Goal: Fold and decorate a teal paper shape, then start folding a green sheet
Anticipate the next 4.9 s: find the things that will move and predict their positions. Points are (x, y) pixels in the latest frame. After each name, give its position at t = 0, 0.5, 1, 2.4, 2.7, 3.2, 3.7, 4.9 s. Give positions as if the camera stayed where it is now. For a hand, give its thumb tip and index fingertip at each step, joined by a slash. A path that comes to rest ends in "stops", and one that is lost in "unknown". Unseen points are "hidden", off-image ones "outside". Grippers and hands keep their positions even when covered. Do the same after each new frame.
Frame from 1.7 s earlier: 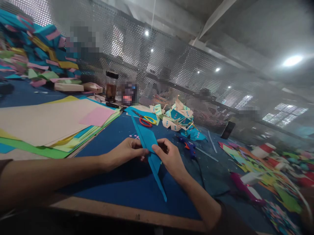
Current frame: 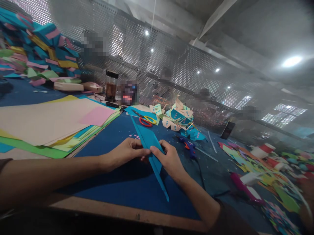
right hand: (151, 147)/(156, 153) (150, 148)/(149, 148) unknown

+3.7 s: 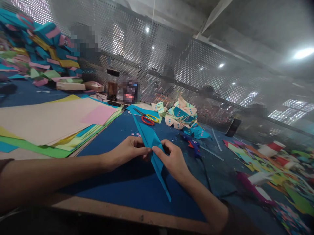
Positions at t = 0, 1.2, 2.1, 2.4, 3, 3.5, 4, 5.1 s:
left hand: (153, 151)/(147, 158) (152, 152)/(150, 156) (152, 152)/(149, 155) (153, 152)/(149, 154) (153, 152)/(150, 153) stops

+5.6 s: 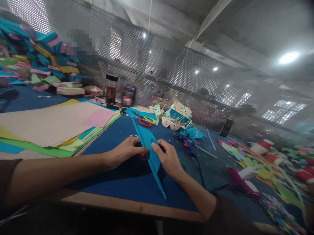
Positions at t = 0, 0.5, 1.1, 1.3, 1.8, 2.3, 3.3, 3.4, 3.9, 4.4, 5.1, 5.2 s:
folded teal paper: (150, 148) (151, 150) (150, 147) (150, 147) (151, 147) (151, 153) (152, 158) (152, 159) (153, 160) (152, 160) (151, 152) (150, 150)
left hand: (151, 152)/(150, 153) (150, 152)/(149, 152) (150, 149)/(148, 150) (150, 149)/(147, 149) (149, 149)/(146, 149) (151, 155)/(149, 154) (152, 162)/(152, 160) (153, 163)/(152, 161) (152, 165)/(150, 164) (153, 165)/(151, 164) (150, 155)/(149, 154) (150, 152)/(149, 151)
right hand: (153, 144)/(157, 153) (154, 142)/(161, 154) (154, 142)/(165, 154) (154, 143)/(165, 154) (156, 140)/(158, 149) (153, 143)/(159, 154) (153, 141)/(161, 153) (153, 141)/(159, 153) (155, 140)/(161, 152) (155, 140)/(160, 151) (154, 142)/(163, 154) (152, 143)/(162, 154)

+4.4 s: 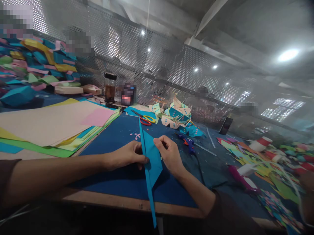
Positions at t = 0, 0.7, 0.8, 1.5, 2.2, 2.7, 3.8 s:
folded teal paper: (152, 159) (150, 150) (149, 148) (148, 144) (150, 148) (151, 156) (150, 150)
left hand: (152, 163)/(150, 162) (150, 153)/(149, 152) (149, 151)/(148, 150) (147, 146)/(146, 147) (149, 150)/(147, 150) (151, 160)/(151, 159) (151, 151)/(141, 150)

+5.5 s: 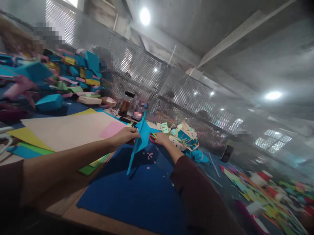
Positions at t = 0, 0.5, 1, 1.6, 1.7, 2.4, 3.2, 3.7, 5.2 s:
folded teal paper: (142, 137) (143, 136) (145, 138) (148, 138) (149, 137) (150, 139) (151, 143) stops
red and yellow scissors: (153, 136) (153, 136) (174, 154) (173, 170) (172, 171) (172, 172) (171, 175) stops
left hand: (144, 137)/(136, 137) (144, 137)/(137, 138) (146, 137)/(139, 138) (149, 139)/(147, 137) (149, 139)/(147, 136) (150, 140)/(148, 136) (151, 144)/(150, 140) stops
right hand: (152, 139)/(154, 135) (154, 137)/(156, 136) (170, 166)/(167, 160) (168, 181)/(169, 181) (167, 182)/(168, 182) (167, 184)/(168, 184) (168, 185)/(167, 186) stops

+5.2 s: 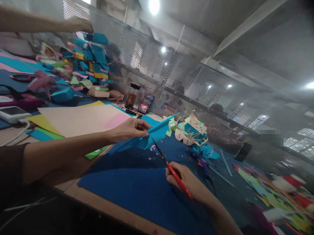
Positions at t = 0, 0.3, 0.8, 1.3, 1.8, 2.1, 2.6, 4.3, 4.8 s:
folded teal paper: (151, 135) (151, 135) (151, 135) (151, 135) (150, 135) (150, 135) (150, 135) (146, 132) (148, 144)
red and yellow scissors: (170, 168) (170, 168) (170, 168) (170, 168) (170, 168) (170, 168) (170, 168) hidden (163, 127)
left hand: (150, 135)/(152, 132) (150, 136)/(152, 132) (151, 136)/(152, 132) (151, 136)/(152, 132) (150, 136)/(152, 132) (150, 136)/(151, 132) (150, 136)/(152, 132) (147, 132)/(146, 129) (151, 144)/(151, 139)

